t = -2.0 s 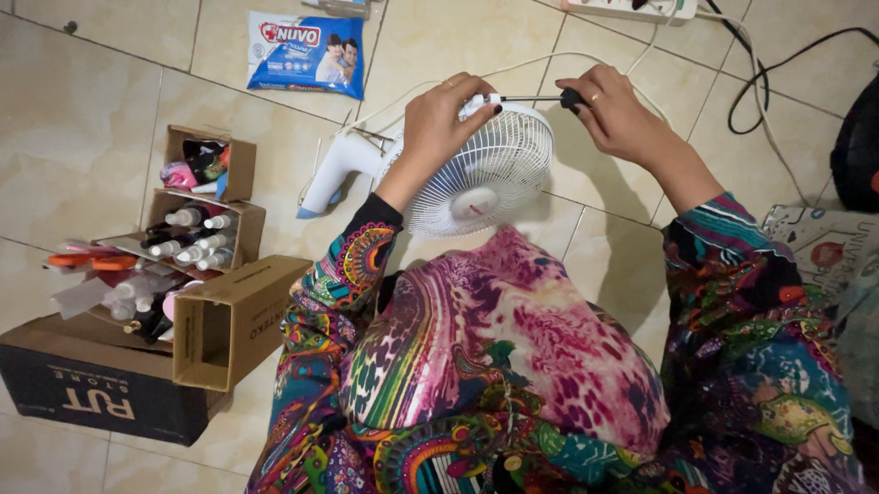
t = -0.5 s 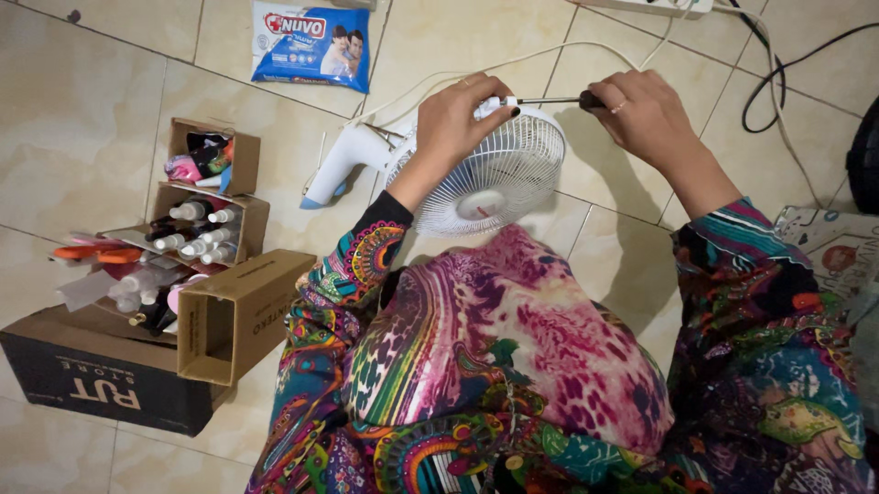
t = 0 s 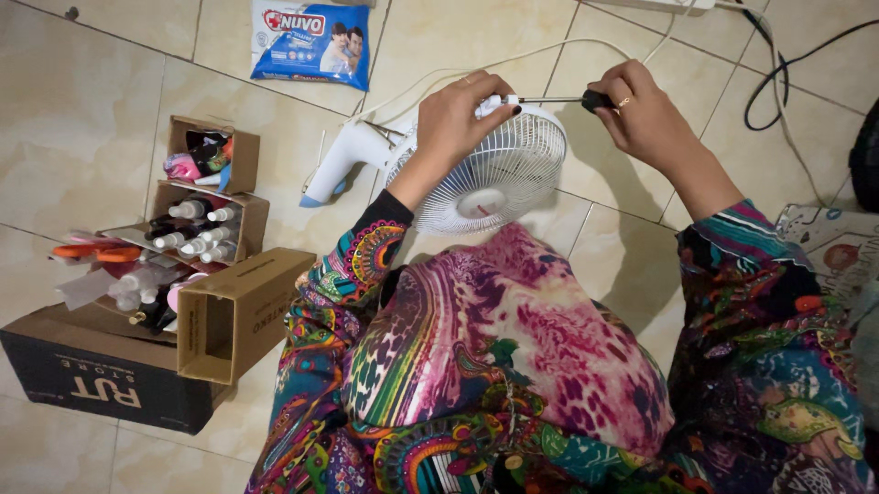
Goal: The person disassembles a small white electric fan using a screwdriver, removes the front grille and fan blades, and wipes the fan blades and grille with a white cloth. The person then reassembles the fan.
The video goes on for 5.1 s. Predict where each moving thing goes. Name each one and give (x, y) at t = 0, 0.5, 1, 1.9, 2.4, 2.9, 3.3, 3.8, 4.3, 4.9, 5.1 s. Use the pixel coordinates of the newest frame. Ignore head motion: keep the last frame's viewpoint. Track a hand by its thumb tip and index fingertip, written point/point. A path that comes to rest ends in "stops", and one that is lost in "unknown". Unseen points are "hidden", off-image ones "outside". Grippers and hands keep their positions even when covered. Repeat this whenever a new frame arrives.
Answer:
left hand: (515, 109)/(505, 101) (515, 111)/(507, 101) (514, 111)/(504, 101) (500, 116)/(496, 100) stops

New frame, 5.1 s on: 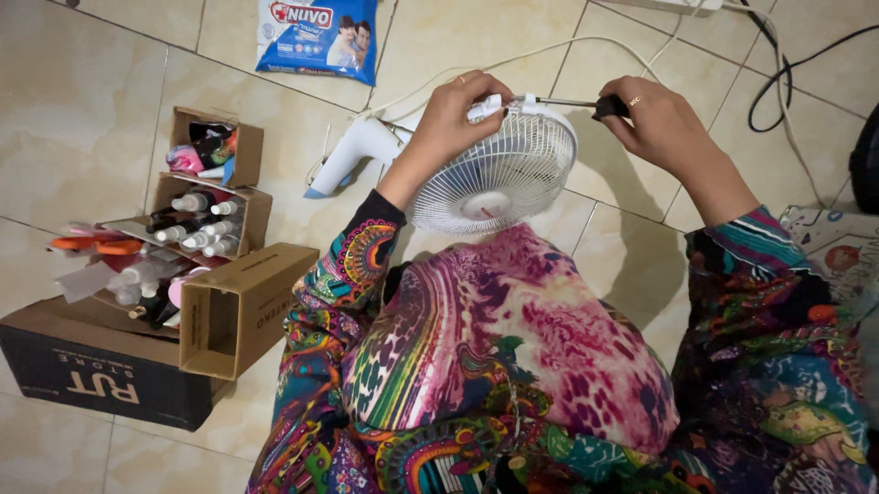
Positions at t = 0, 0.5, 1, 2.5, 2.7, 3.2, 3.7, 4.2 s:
screwdriver with black and orange handle: (595, 104) (584, 119) (592, 106) (562, 91) (561, 86) (571, 73) (607, 67) (644, 62)
white fan body with rear grille: (400, 145) (400, 144) (399, 144) (411, 127) stops
white plastic grille rim ring: (532, 108) (531, 109) (529, 111) (539, 109) (539, 108) (559, 122) (584, 164) (375, 174)
left hand: (501, 116)/(505, 99) (521, 112)/(521, 91) (516, 112)/(518, 94) (527, 102)/(515, 92) (529, 109)/(513, 94) (516, 85)/(516, 79) (408, 152)/(403, 124) (371, 149)/(358, 127)
right hand: (605, 117)/(608, 97) (590, 140)/(590, 115) (599, 121)/(606, 93) (548, 117)/(542, 101) (549, 110)/(543, 102) (557, 99)/(556, 97) (590, 92)/(591, 91) (634, 64)/(626, 67)

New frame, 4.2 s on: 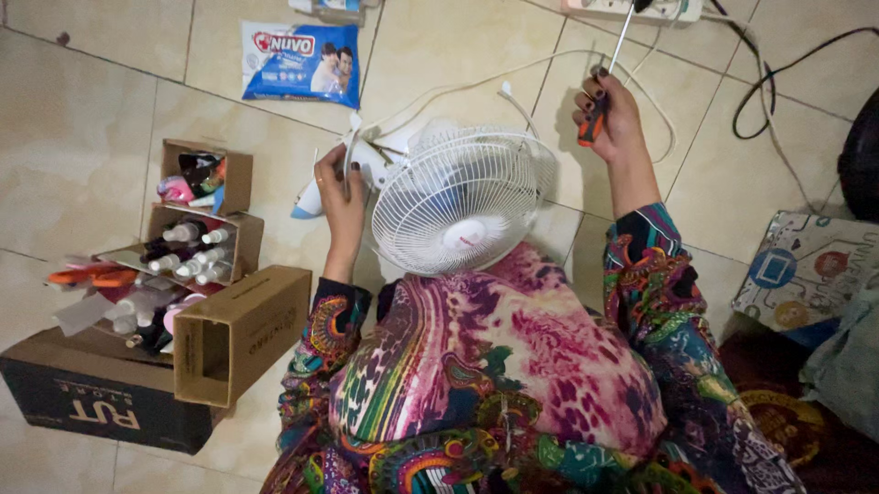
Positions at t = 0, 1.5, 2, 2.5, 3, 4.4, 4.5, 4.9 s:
screwdriver with black and orange handle: (608, 75) outside stops
white fan body with rear grille: (390, 165) (390, 165) (390, 165) (390, 165) (390, 165) (405, 70) stops
white plastic grille rim ring: (360, 192) (360, 219) (530, 266) (542, 109) (691, 111) (688, 93) stops
white wire front grille: (460, 213) (460, 213) (460, 213) (460, 213) (460, 213) (485, 110) (487, 118) (604, 176)
left hand: (355, 168)/(341, 148) (364, 225)/(361, 211) (370, 163)/(384, 138) (438, 21)/(443, 6) (323, 124)/(304, 101) (354, 91)/(324, 80) stops
right hand: (605, 76)/(599, 79) (534, 29)/(534, 4) (669, 146)/(591, 147) (658, 60)/(652, 36) (707, 89)/(703, 80) (531, 103)/(556, 56) (540, 115)/(562, 83) (654, 187)/(688, 170)

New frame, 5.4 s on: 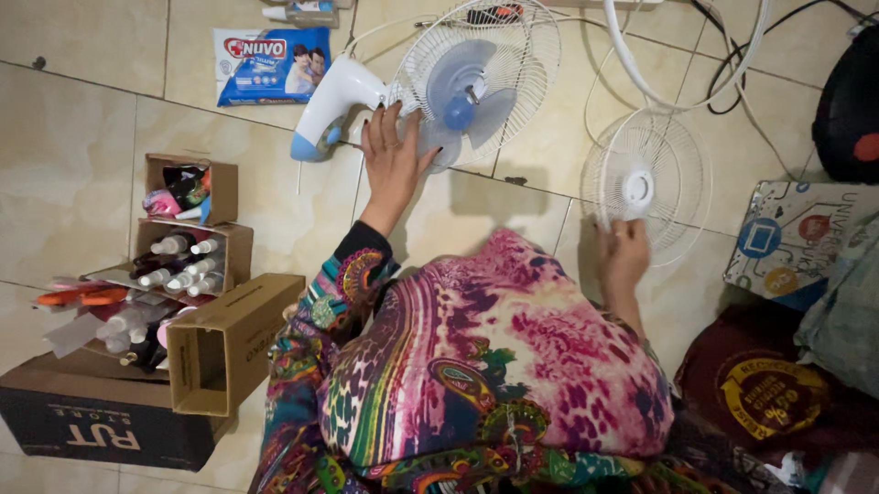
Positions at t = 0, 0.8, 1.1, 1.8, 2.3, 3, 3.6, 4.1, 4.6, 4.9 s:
white wire front grille: (643, 188) (656, 158) stops
translucent blue fan blades: (459, 111) (480, 136) (459, 135) (258, 153) (197, 122) (161, 58) (194, 63) (301, 92) (421, 83) (453, 84)
small clear spray bottle: (302, 12) (302, 12) (302, 12) (302, 12) (302, 12) outside outside (309, 13) (535, 83) (582, 88)
left hand: (434, 149)/(417, 116) (459, 204)/(461, 204) (443, 194)/(450, 170) (316, 210)/(299, 187) (272, 178)/(253, 153) (243, 138)/(225, 105) (250, 164)/(265, 98) (328, 125)/(358, 77) (418, 98)/(435, 46) (435, 99)/(460, 48)
right hand: (603, 230)/(611, 225) (549, 178)/(538, 128) (531, 180)/(529, 124) (347, 18)/(338, 6) (294, 17)/outside outside outside (414, 22)/(363, 7) (549, 69)/outside (571, 80)/(585, 35)

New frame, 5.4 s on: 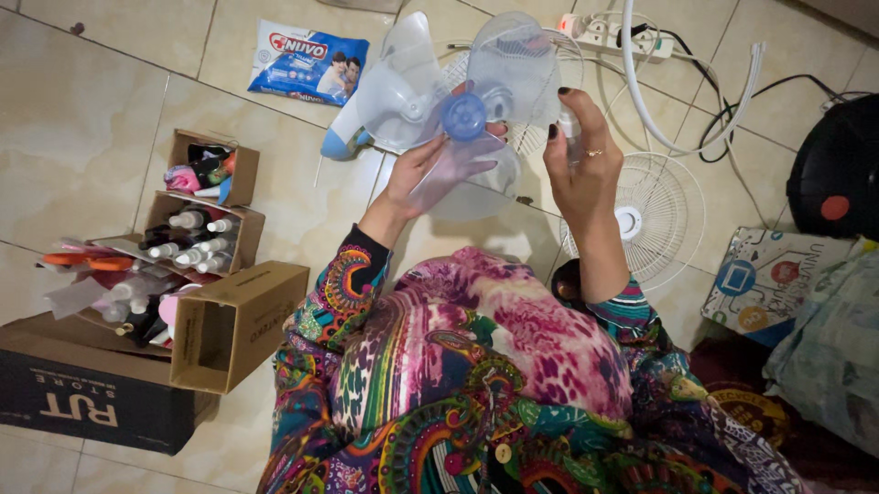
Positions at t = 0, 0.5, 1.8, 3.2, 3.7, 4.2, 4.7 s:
translucent blue fan blades: (463, 115) (463, 111) (477, 97) (459, 74) (485, 98) (477, 91) (486, 91)
small clear spray bottle: (570, 134) (571, 129) (485, 136) (557, 139) (552, 83) (563, 90) (500, 108)
left hand: (442, 128)/(469, 89) (445, 122)/(469, 87) (462, 113)/(482, 71) (470, 101)/(449, 49) (486, 128)/(490, 79) (467, 118)/(489, 73) (480, 128)/(480, 107)
right hand: (558, 131)/(571, 95) (555, 126)/(575, 91) (475, 141)/(481, 104) (546, 141)/(563, 111) (545, 86)/(561, 42) (550, 86)/(569, 52) (493, 119)/(497, 81)

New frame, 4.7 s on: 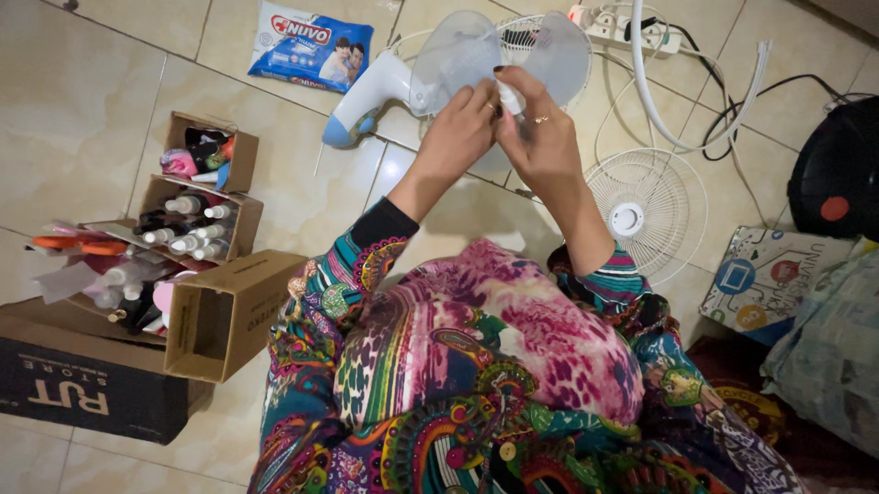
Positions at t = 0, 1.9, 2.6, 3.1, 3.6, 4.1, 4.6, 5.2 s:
translucent blue fan blades: (494, 85) (292, 106) (306, 108) (379, 100) (465, 99) (491, 128) (488, 136) (513, 170)
small clear spray bottle: (512, 104) (568, 78) stops
white wiping cloth: hidden hidden hidden outside (660, 48) (595, 104) (684, 126) (581, 120)
left hand: (487, 123)/(488, 102) (277, 120)/(307, 98) (293, 119)/(319, 101) (362, 116)/(394, 99) (438, 111)/(479, 103) (496, 155)/(517, 131) (461, 140)/(504, 111) (505, 193)/(522, 165)
right hand: (503, 115)/(508, 75) outside unknown

